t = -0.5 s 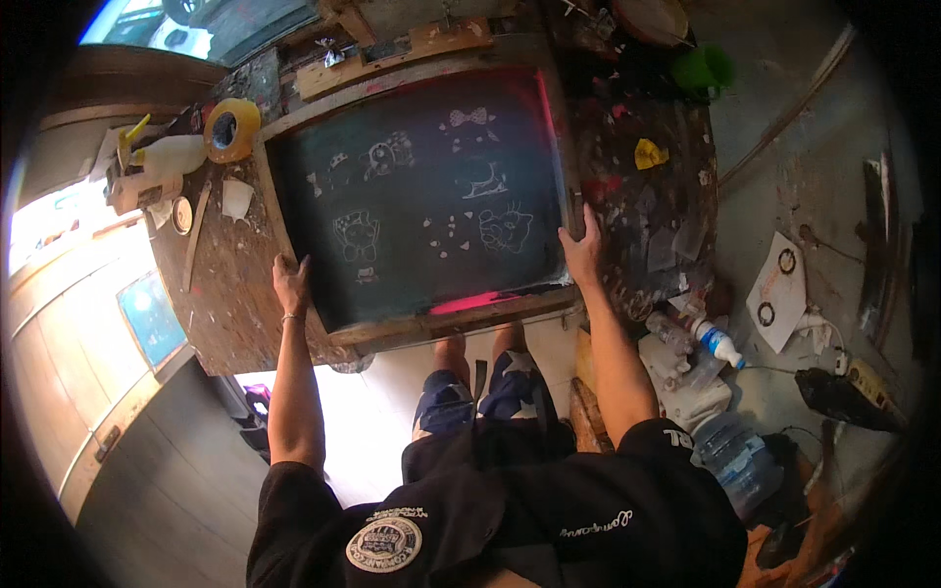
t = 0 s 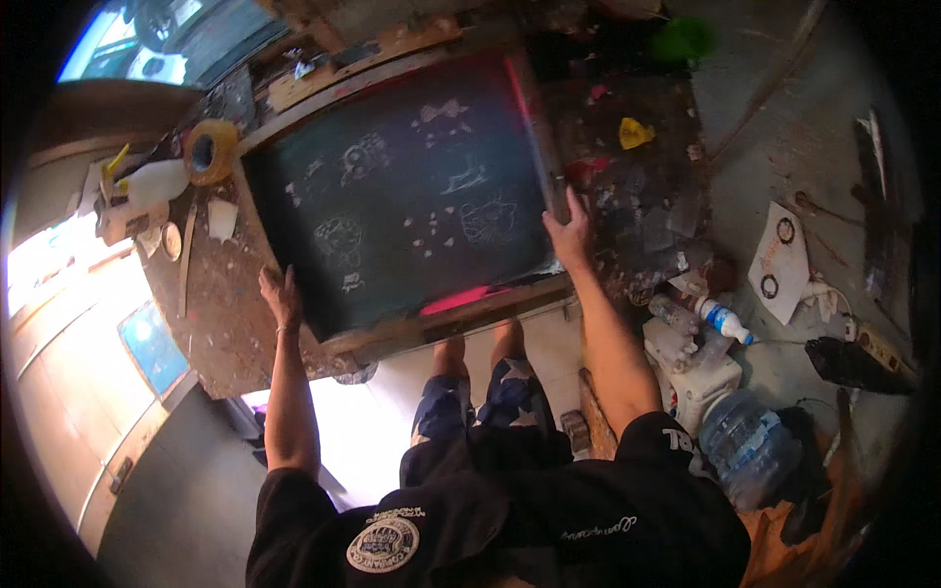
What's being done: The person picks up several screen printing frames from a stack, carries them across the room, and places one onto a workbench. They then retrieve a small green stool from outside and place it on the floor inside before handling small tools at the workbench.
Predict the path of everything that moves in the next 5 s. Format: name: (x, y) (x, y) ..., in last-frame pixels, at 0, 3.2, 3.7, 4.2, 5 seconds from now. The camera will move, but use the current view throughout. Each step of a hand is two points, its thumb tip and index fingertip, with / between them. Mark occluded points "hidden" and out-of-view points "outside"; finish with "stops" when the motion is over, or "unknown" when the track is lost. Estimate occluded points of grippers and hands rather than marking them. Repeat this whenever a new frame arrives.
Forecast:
wooden screen printing frame with dark mesh: (404, 194) (471, 135) (471, 135) hidden hidden
left hand: (290, 269)/(268, 265) outside (109, 442)/(109, 437) (148, 370)/(151, 374) (73, 237)/(77, 238)
right hand: (544, 214)/(567, 185) (219, 397)/(217, 384) (230, 369)/(243, 352) (148, 277)/(154, 279) (92, 147)/(95, 147)

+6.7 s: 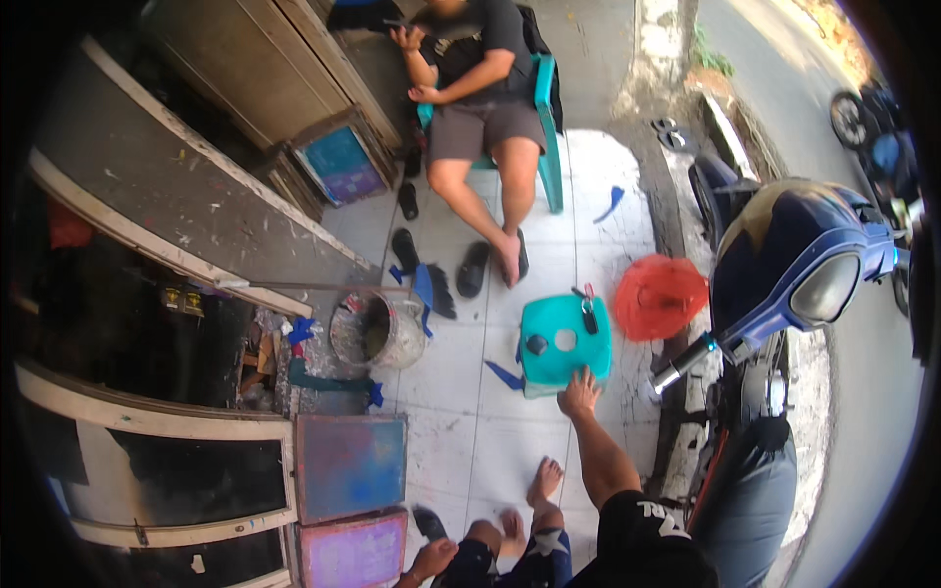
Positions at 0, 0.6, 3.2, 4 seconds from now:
small green plastic stool: (565, 341) (565, 341) (518, 406) outside
left hand: (457, 547)/(454, 544) (507, 446)/(503, 445) (490, 436)/(474, 430) outside
right hand: (560, 392)/(576, 369) (528, 362)/(545, 337) (558, 361)/(561, 364) outside

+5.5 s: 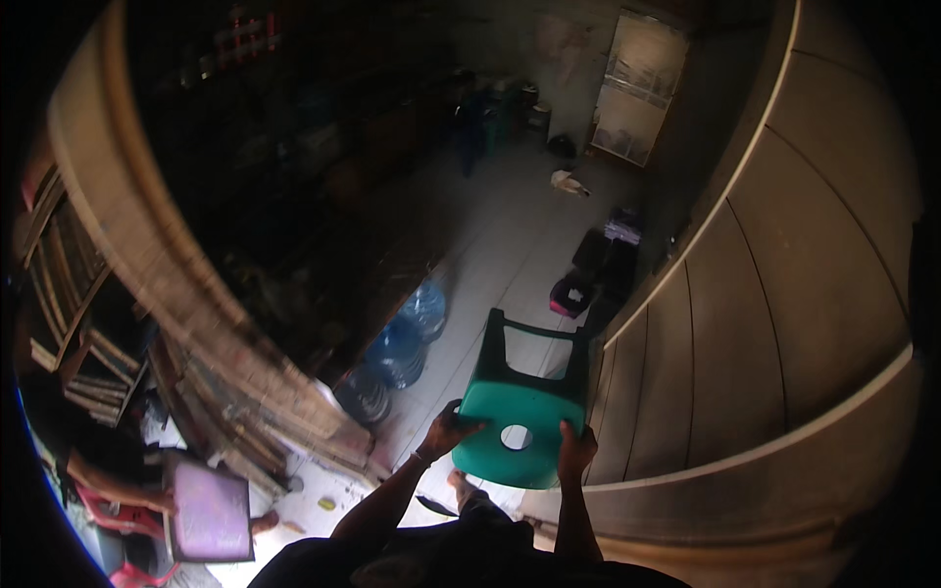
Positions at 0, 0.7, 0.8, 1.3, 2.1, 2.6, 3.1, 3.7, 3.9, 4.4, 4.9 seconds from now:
small green plastic stool: (518, 425) (532, 209) (527, 186) (471, 141) (362, 182) (357, 197) stops
left hand: (482, 427)/(462, 400) (509, 226)/(501, 222) (507, 204)/(498, 202) (459, 155)/(446, 163) (512, 230)/(523, 236) (470, 214)/(477, 217) (434, 240)/(430, 243) (454, 166)/(451, 167) (478, 152)/(477, 155) (502, 141)/(499, 144) (521, 120)/(519, 123)
right hand: (563, 422)/(573, 422) (562, 210)/(567, 216) (557, 189)/(560, 194) (485, 142)/(489, 146) (367, 173)/(376, 182) (362, 188)/(369, 195) (430, 183)/(436, 187) (538, 194)/(537, 196) (548, 179)/(548, 183) (564, 121)/(568, 123) (577, 65)/(580, 59)

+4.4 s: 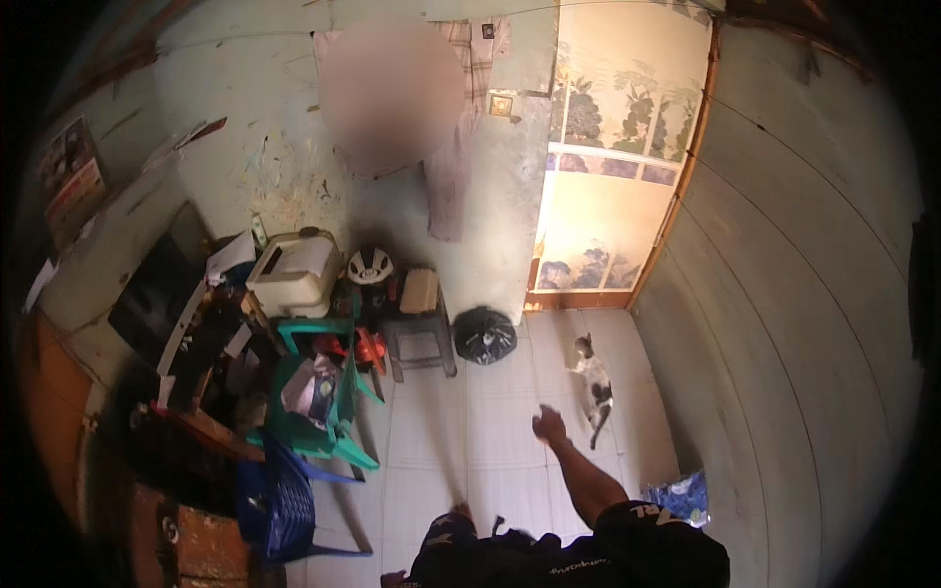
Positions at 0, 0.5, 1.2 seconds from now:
left hand: (413, 569)/(408, 567) (410, 427)/(407, 429) (490, 437)/(484, 438)
right hand: (535, 417)/(542, 406) (493, 158)/(495, 138) (461, 170)/(464, 151)

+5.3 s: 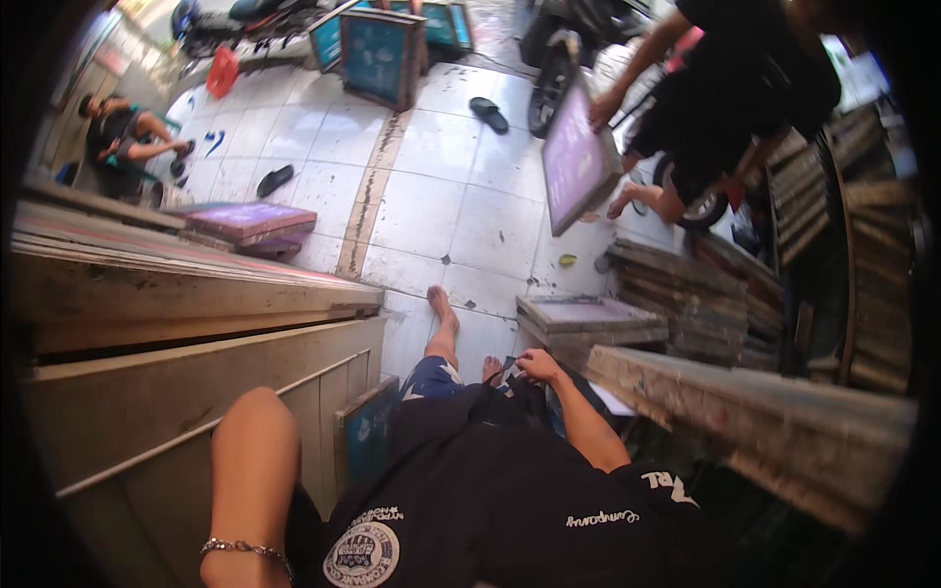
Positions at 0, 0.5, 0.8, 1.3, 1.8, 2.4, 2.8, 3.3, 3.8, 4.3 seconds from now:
right hand: (516, 362)/(517, 362) (470, 205)/(471, 210) (426, 131)/(429, 138) (302, 37)/(303, 41) (243, 60)/(247, 62) (152, 125)/(154, 126) (134, 154)/(134, 155) (113, 186)/(115, 187) (106, 238)/(107, 238) (96, 281)/(98, 279)

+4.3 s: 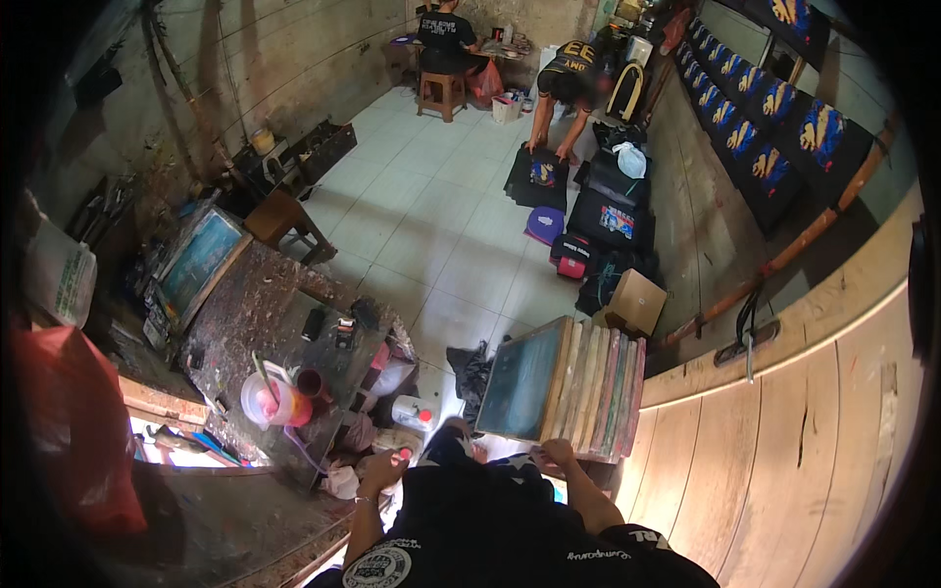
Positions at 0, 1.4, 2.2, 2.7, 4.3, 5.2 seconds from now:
left hand: (402, 461)/(395, 457) (414, 223)/(414, 226) (462, 87)/(462, 91) (481, 114)/(479, 116) (544, 94)/(547, 98) (540, 87)/(543, 90)
right hand: (537, 447)/(533, 451) (535, 219)/(532, 221) (530, 127)/(528, 128) (538, 80)/(537, 83) (512, 47)/(512, 53) (512, 51)/(516, 55)

